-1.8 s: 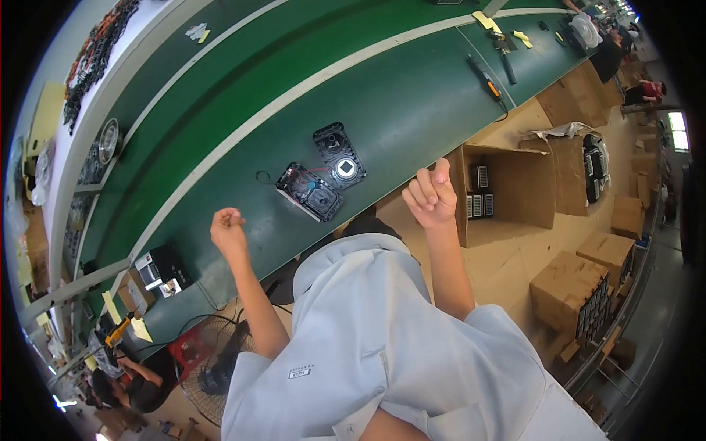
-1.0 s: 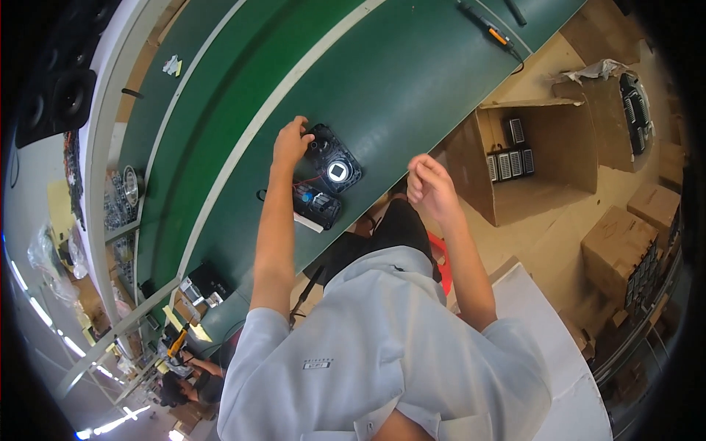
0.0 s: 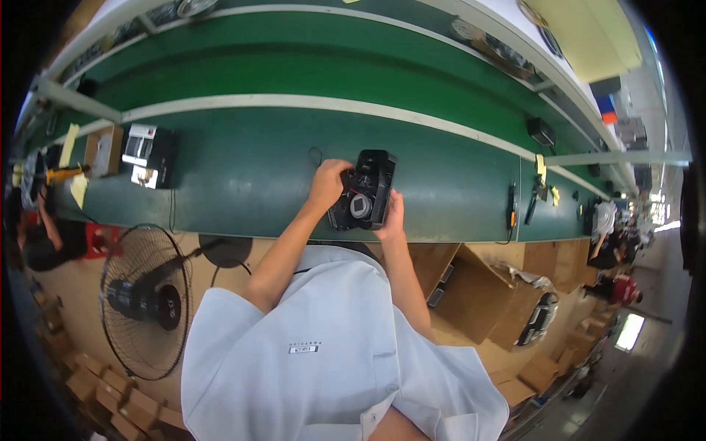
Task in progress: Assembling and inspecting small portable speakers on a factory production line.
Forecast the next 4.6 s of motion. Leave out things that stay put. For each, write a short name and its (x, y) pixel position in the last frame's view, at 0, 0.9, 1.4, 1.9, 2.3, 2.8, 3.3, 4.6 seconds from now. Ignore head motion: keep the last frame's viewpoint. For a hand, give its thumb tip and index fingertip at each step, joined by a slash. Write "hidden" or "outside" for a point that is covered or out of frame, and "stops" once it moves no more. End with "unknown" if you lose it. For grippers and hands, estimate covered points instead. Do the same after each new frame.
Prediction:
black portable speaker with wrist strap: (362, 193) (345, 196) (338, 195) (338, 195) (339, 195) (340, 195) (337, 194) (334, 188)
left hand: (342, 169)/(347, 166) (330, 174)/(336, 170) (340, 187)/(333, 178) (338, 188)/(332, 179) (338, 188)/(332, 178) (339, 188)/(331, 179) (331, 188)/(328, 177) (321, 172)/(322, 169)
right hand: (394, 187)/(370, 180) (363, 193)/(382, 183) (346, 204)/(374, 178) (347, 203)/(373, 176) (348, 205)/(371, 176) (344, 204)/(371, 175) (342, 205)/(370, 174) (336, 212)/(353, 177)

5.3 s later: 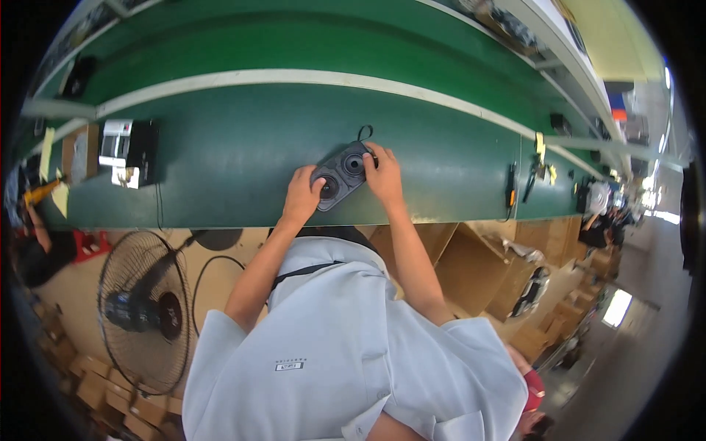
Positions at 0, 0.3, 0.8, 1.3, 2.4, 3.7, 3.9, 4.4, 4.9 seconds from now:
black portable speaker with wrist strap: (341, 175) (339, 179) (344, 184) (342, 185) (327, 190) (333, 187) (334, 191) (320, 199) (323, 196)
left hand: (321, 180)/(314, 165) (315, 179)/(317, 166) (356, 207)/(358, 164) (346, 207)/(357, 164) (296, 175)/(300, 180) (345, 173)/(336, 168) (339, 180)/(332, 170) (329, 197)/(326, 183) (325, 167)/(327, 168)
right hand: (369, 152)/(369, 145) (372, 171)/(372, 162) (363, 171)/(364, 168) (367, 167)/(368, 164) (344, 175)/(350, 169) (351, 167)/(352, 172) (339, 163)/(340, 163) (328, 196)/(325, 175) (323, 204)/(326, 176)

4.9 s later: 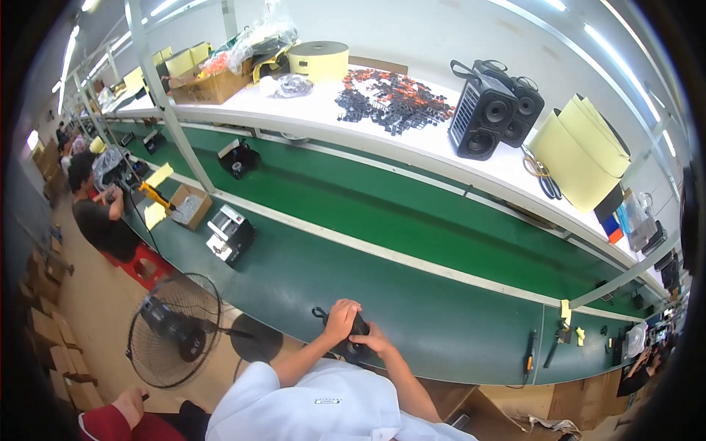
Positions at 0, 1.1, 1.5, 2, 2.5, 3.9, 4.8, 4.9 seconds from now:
black portable speaker with wrist strap: (352, 334) (329, 179) (374, 201) stops
black portable speaker with wrist strap: (238, 159) (233, 156) (232, 171) (259, 190) (354, 287) (376, 320) stops
left hand: (359, 311)/(361, 313) (253, 164)/(250, 160) (250, 167)/(244, 163) (264, 186)/(259, 183) (348, 304)/(339, 296) (364, 311)/(375, 310) (364, 305)/(373, 302) (365, 306)/(373, 303)
right hand: (350, 340)/(360, 325) (378, 232)/(381, 210) (374, 262)/(383, 247) (378, 271)/(392, 260) (384, 305)/(361, 301) (394, 324)/(397, 327) stops

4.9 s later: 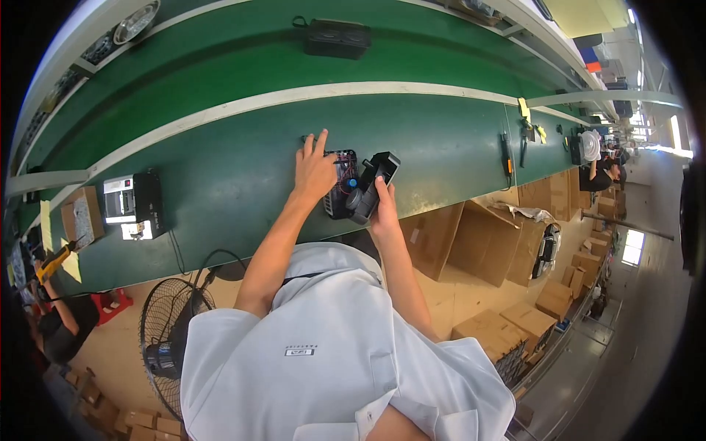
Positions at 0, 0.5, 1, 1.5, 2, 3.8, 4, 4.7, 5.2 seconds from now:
left hand: (330, 166)/(335, 157) (335, 169)/(338, 161) (347, 176)/(350, 167) (350, 162)/(350, 162) (346, 161)/(347, 159) (322, 161)/(336, 162) (323, 162)/(335, 165) (329, 163)/(331, 164) (329, 162)/(338, 162)
right hand: (380, 177)/(377, 177) (378, 176)/(379, 175) (373, 175)/(385, 176) (375, 175)/(384, 178) (372, 175)/(382, 178) (353, 178)/(383, 164) (352, 178)/(384, 165) (351, 178)/(383, 165) (359, 177)/(388, 167)

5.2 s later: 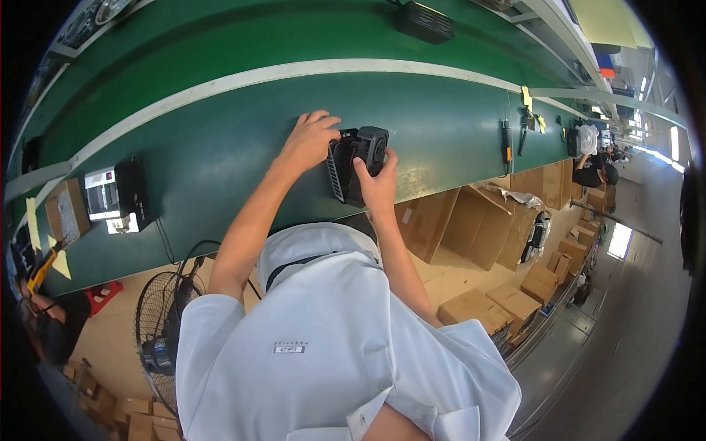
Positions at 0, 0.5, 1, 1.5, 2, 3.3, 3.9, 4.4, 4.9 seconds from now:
left hand: (325, 144)/(334, 143) (336, 169)/(323, 174) (337, 169)/(331, 178) (336, 169)/(335, 178) (337, 167)/(334, 177) (327, 170)/(330, 165) (329, 137)/(329, 136) (336, 164)/(327, 150) (325, 167)/(317, 165)
right hand: (357, 161)/(387, 150) (342, 164)/(379, 145) (340, 166)/(374, 144) unknown

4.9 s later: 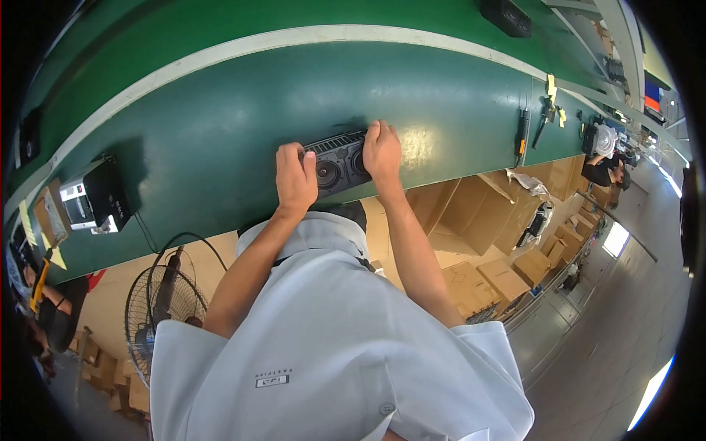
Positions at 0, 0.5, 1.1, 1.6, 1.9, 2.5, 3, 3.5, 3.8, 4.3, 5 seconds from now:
black portable speaker with wrist strap: (336, 162) (344, 169) (325, 187) (320, 188) (316, 189) (315, 174) (324, 179) (328, 43) outside outside outside
left hand: (313, 157)/(304, 153) (304, 165)/(299, 167) (314, 157)/(306, 158) (305, 155)/(297, 162) (297, 158)/(289, 164) (277, 172)/(265, 168) (294, 182)/(277, 176) (252, 190)/(239, 186) (246, 219)/(242, 216) (251, 222)/(257, 225) (58, 101)/(53, 109)
right hand: (375, 123)/(374, 130) (403, 131)/(401, 128) (343, 169)/(343, 165) (336, 168)/(340, 167) (325, 163)/(333, 159) (310, 160)/(317, 138) (318, 183)/(310, 153) (341, 59)/(336, 10) outside outside (367, 76)/(389, 59)

